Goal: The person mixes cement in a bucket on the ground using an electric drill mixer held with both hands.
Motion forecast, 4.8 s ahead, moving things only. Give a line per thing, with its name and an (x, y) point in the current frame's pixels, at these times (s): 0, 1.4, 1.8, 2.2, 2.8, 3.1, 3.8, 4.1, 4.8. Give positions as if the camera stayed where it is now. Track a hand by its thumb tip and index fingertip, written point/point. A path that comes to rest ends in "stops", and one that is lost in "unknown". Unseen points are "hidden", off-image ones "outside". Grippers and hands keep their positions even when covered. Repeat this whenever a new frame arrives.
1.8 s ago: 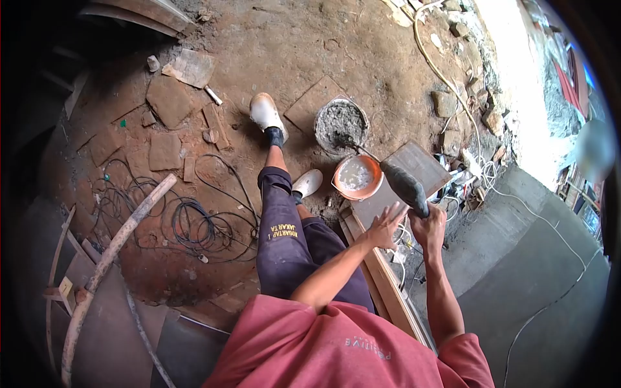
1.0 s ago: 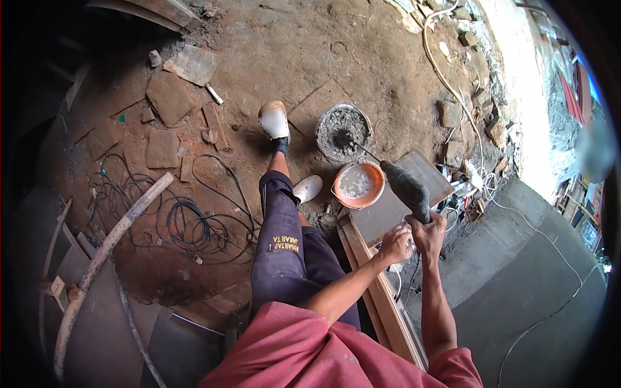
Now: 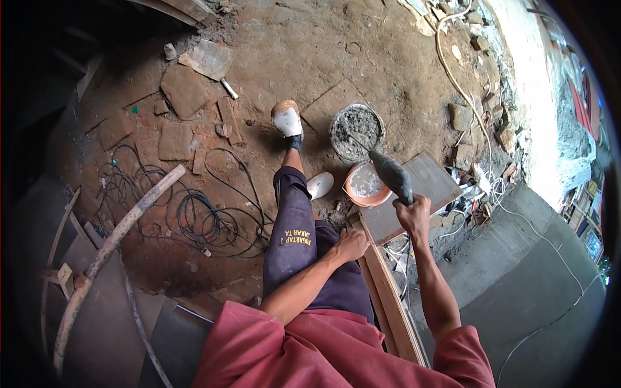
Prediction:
dark electric drill with mixing paddle: (390, 174) (385, 161) stops
left hand: (369, 243)/(363, 239) (383, 185)/(388, 206) (394, 194)/(389, 177) (384, 163)/(395, 178) (401, 179)/(395, 186) (400, 181)/(395, 189) (404, 181)/(398, 189) (405, 179)/(399, 189) (406, 177)/(399, 189)
right hand: (399, 200)/(405, 201) (388, 176)/(398, 180) (393, 179)/(401, 179) (393, 180)/(398, 183) (387, 183)/(395, 192) (386, 186)/(393, 193) (389, 184)/(396, 190) stops

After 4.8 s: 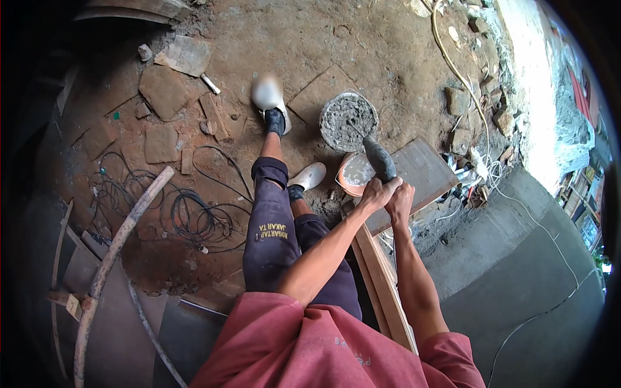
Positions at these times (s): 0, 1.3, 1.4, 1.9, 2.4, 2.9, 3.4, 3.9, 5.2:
left hand: (401, 176)/(393, 188) (397, 177)/(388, 188) (397, 177)/(388, 188) (400, 177)/(392, 187) (405, 187)/(396, 195) (391, 185)/(383, 192) (392, 181)/(382, 191) (398, 175)/(390, 187) (398, 178)/(389, 191)

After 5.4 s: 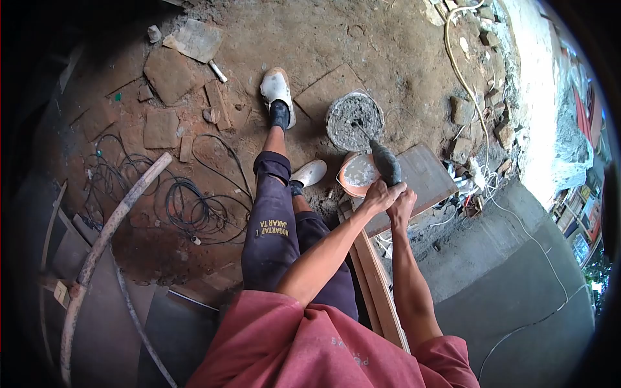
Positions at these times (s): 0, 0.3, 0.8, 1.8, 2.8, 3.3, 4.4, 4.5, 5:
left hand: (404, 182)/(393, 192) (406, 183)/(396, 190) (404, 182)/(394, 191) (399, 181)/(392, 179) (397, 186)/(397, 185) (397, 187)/(398, 185) (402, 185)/(392, 192) stops

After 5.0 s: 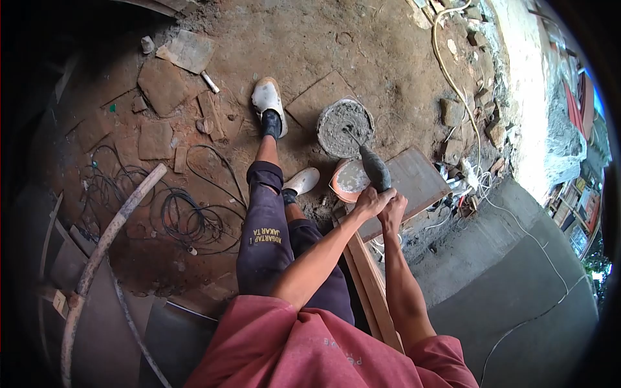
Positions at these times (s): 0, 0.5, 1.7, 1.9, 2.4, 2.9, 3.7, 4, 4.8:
dark electric drill with mixing paddle: (375, 168) (375, 168) (375, 168) (373, 167) (374, 171) (374, 174) (379, 173) (380, 176) (389, 211)
left hand: (394, 187)/(386, 196) (395, 187)/(387, 194) (395, 190)/(388, 197) (387, 176)/(387, 192) (360, 154)/(386, 171) (365, 158)/(383, 182) (383, 157)/(386, 166) (383, 157)/(386, 168) (390, 198)/(394, 206)
right hand: (380, 190)/(387, 194) (381, 188)/(388, 194) (380, 192)/(388, 197) (379, 189)/(387, 193) (377, 188)/(382, 190) (378, 192)/(383, 192) (383, 191)/(386, 190) (384, 192)/(387, 191) (391, 231)/(394, 232)

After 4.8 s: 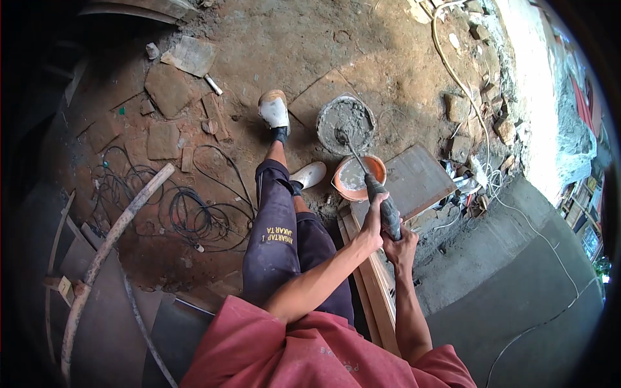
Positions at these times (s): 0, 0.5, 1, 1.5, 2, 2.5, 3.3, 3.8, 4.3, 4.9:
dark electric drill with mixing paddle: (384, 206) (387, 201) (398, 194) (379, 168) (379, 208) (380, 188) (379, 179) (380, 170) (408, 204) (391, 183)
left hand: (385, 191)/(390, 201) (390, 184)/(394, 198) (402, 177)/(406, 191) (373, 148)/(386, 159) (371, 190)/(388, 199) (377, 168)/(387, 182) (381, 160)/(387, 176) (380, 152)/(386, 168) (407, 186)/(415, 204) (389, 166)/(396, 176)
right hand: (386, 226)/(391, 227) (389, 223)/(392, 218) (400, 216)/(402, 212) (384, 186)/(390, 183) (390, 230)/(393, 217) (385, 212)/(388, 204) (378, 199)/(383, 199) (380, 188)/(385, 187) (406, 229)/(409, 224) (393, 205)/(397, 209)

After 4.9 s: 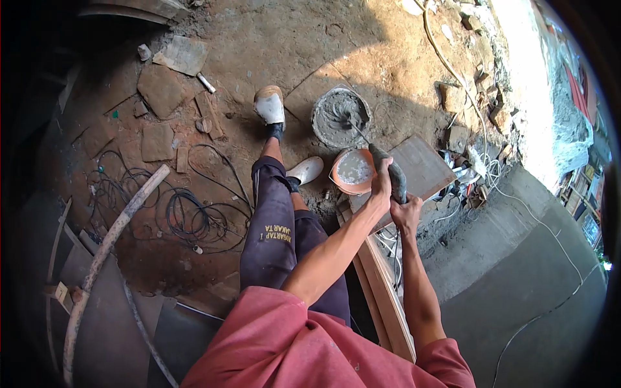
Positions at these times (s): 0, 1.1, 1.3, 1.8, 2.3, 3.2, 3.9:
dark electric drill with mixing paddle: (391, 173) (371, 160) (371, 160) (373, 160) (373, 160) (378, 156) (381, 160)
left hand: (388, 155)/(395, 166) (371, 139)/(376, 153) (371, 138)/(377, 152) (373, 137)/(377, 151) (372, 137)/(378, 150) (378, 134)/(382, 147) (384, 141)/(387, 150)
right hand: (394, 195)/(398, 199) (371, 174)/(376, 175) (371, 174)/(376, 175) (370, 173)/(377, 174) (371, 172)/(376, 173) (375, 170)/(381, 172) (378, 174)/(384, 179)

